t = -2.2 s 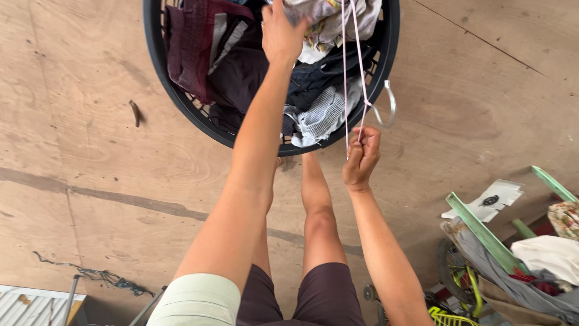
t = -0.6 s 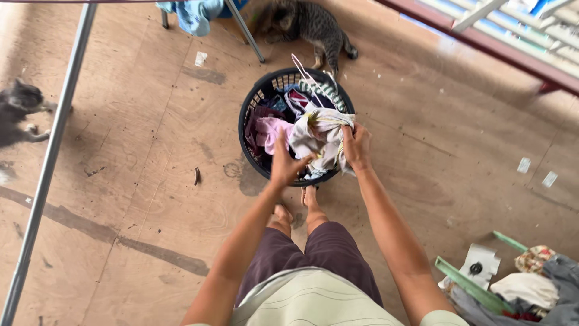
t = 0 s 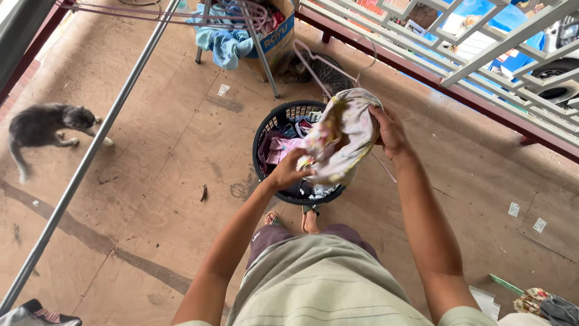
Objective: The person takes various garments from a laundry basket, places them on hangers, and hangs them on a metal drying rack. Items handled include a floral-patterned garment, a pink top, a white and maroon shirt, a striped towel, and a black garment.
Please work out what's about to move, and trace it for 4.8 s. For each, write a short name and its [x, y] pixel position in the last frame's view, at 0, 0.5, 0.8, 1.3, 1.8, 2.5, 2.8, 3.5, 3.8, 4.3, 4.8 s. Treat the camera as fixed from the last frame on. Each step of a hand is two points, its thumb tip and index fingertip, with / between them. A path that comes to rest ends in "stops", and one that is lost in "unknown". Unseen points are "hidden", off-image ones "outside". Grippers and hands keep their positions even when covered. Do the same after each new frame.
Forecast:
floral-patterned white garment: [340, 136] [353, 122] [312, 143] [308, 145] [334, 141] [269, 130] [281, 131] [307, 155] [278, 170] [277, 144] [312, 147]
pink wire hanger: [348, 91] [361, 91] [374, 80] [329, 97] [374, 102] [351, 130] [325, 136] [313, 137] [311, 131] [262, 127] [284, 136]
left hand: [314, 174]/[312, 156] [297, 129]/[302, 125] [327, 127]/[331, 121] [313, 145]/[308, 133] [295, 126]/[293, 130] [260, 111]/[262, 94] [282, 123]/[275, 112] [303, 125]/[296, 124] [300, 124]/[290, 126] [216, 119]/[207, 133] [233, 135]/[219, 145]
right hand: [373, 108]/[363, 111] [392, 106]/[389, 105] [353, 110]/[370, 104] [338, 117]/[346, 127] [378, 132]/[389, 132] [397, 154]/[390, 148] [356, 150]/[348, 146] [353, 127]/[363, 121] [295, 183]/[295, 163] [339, 151]/[344, 131] [420, 145]/[404, 128]

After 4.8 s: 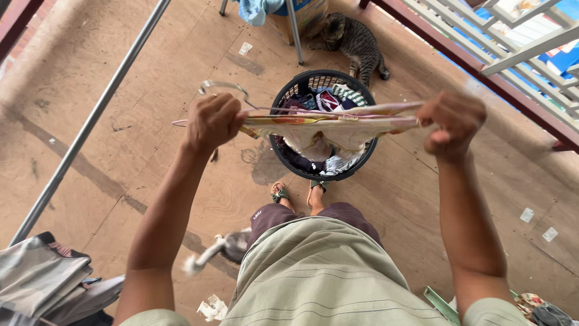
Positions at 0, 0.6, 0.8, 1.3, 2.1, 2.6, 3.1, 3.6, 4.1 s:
floral-patterned white garment: [326, 129] [297, 120] [282, 115] [227, 122] [157, 150] [147, 152] [161, 148] [189, 180] [107, 194]
pink wire hanger: [299, 114] [274, 104] [249, 107] [150, 133] outside outside [54, 168] [30, 269] outside
left hand: [246, 107]/[230, 117] [257, 99]/[241, 111] [229, 110]/[209, 113] [112, 180]/[99, 187] [13, 225]/[3, 242] outside [106, 218]/[86, 229] [47, 259]/[41, 235] outside
right hand: [441, 139]/[424, 122] [349, 96]/[349, 71] [335, 89]/[336, 84] [241, 69]/[239, 71] [110, 121]/[94, 112] [76, 118]/[79, 122] [124, 106]/[130, 110] [153, 226]/[145, 225] [68, 314]/[43, 299]

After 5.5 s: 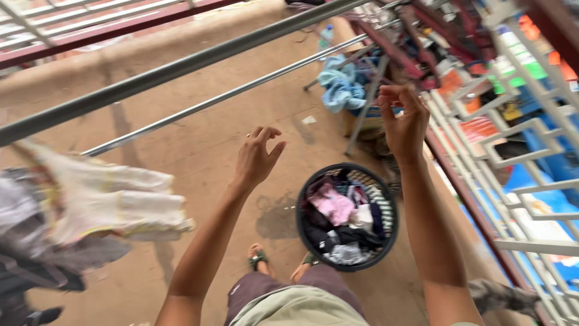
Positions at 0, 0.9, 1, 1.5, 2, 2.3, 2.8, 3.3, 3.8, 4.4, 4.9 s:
pink garment: [332, 204] [332, 204] [332, 204] [332, 204] [332, 204] [332, 204] [361, 198] [372, 203] [413, 216] [398, 212] [403, 209]
pink wire hanger: hidden [338, 35] [341, 43] [382, 64] [373, 195] [368, 230] [382, 235] [387, 217] [400, 201] [407, 205] [409, 224]
left hand: [284, 144]/[278, 135] [273, 154]/[266, 147] [279, 149]/[273, 143] [303, 155]/[300, 146] [329, 194]/[326, 188] [320, 224]/[319, 218] [337, 213]/[343, 208] [323, 196]/[332, 201] [348, 221]/[350, 215] [343, 229]/[352, 236] [361, 243]/[347, 225]
right hand: [381, 97]/[385, 92] [360, 48]/[362, 45] [361, 50]/[363, 45] [386, 79]/[379, 85] [400, 221]/[402, 210] [388, 262]/[392, 253] [374, 254]/[374, 252] [364, 239]/[378, 235] [376, 239]/[384, 234] [388, 234]/[389, 226] [402, 239]/[399, 236]

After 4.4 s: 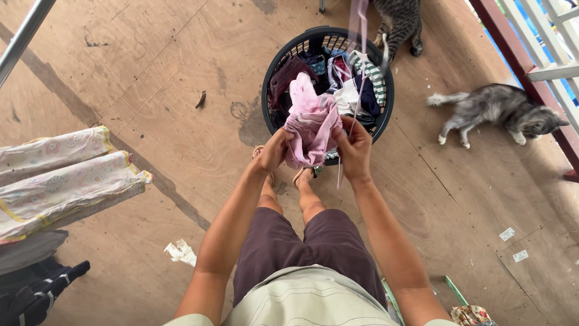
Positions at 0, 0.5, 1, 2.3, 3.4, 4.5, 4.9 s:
pink garment: [311, 125] [333, 110] [341, 113] [312, 108] [255, 89] [269, 100] [278, 116]
pink wire hanger: [357, 81] [369, 102] [376, 86] [352, 85] [355, 126] [325, 101] [314, 102]
left hand: [288, 135]/[302, 139] [310, 148]/[292, 129] [307, 125]/[313, 117] [264, 86]/[262, 81] [265, 115]/[261, 109] [290, 125]/[288, 115] [272, 124]/[270, 118]
right hand: [337, 129]/[339, 117] [362, 123]/[358, 121] [372, 119]/[365, 105] [351, 146]/[344, 140] [399, 136]/[395, 127] [311, 147]/[310, 118] [303, 153]/[298, 140]

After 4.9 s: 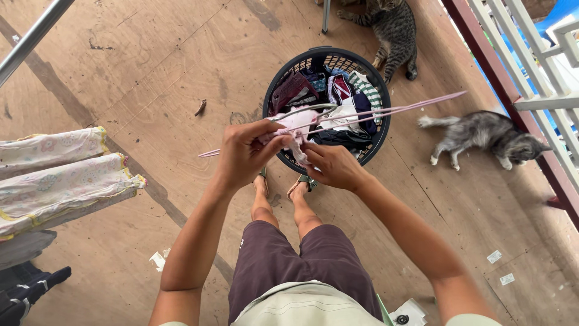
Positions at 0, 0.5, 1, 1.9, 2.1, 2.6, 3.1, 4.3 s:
pink garment: [291, 129] [315, 141] [335, 148] [292, 119] [287, 101] [211, 86] [147, 106] [109, 155]
pink wire hanger: [330, 120] [294, 148] [284, 160] [254, 135] [245, 125] [171, 122] [36, 174] [37, 193]
left hand: [288, 137]/[286, 131] [243, 157]/[235, 158] [245, 175]/[226, 174] [200, 145]/[200, 136] [153, 143]/[153, 136] [157, 171]/[140, 165] [77, 223]/[36, 200] [214, 264]/[200, 236]
right hand: [308, 168]/[304, 154] [375, 164]/[377, 149] [415, 187]/[422, 170] [350, 130]/[345, 118] [343, 121]/[332, 99] [259, 169]/[245, 151] [156, 258]/[140, 264] [203, 213]/[175, 193]

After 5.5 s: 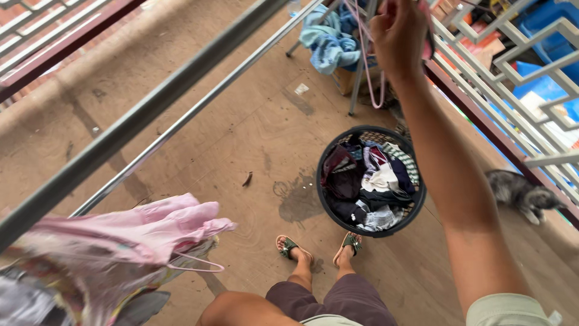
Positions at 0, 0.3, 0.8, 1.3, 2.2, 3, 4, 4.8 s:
white and maroon garment: [374, 161] [374, 161] [374, 161] [374, 161] [364, 149] [385, 134] [364, 215] [360, 260]
pink wire hanger: [373, 50] [388, 108] [396, 174] [379, 185] [385, 186] [397, 191] [451, 210] [414, 206]
left hand: [299, 230]/[303, 218] [356, 222]/[361, 215] [335, 196]/[330, 192] [325, 180]/[303, 175] [351, 176]/[348, 163] [348, 143]/[350, 147] [310, 205]/[291, 203] [317, 244]/[300, 241]
right hand: [385, 18]/[384, 12] [397, 102]/[400, 100] [404, 210]/[400, 206] [391, 195]/[393, 202] [392, 203]/[395, 198] [403, 199]/[401, 200] [491, 207]/[493, 207] [450, 189]/[447, 187]

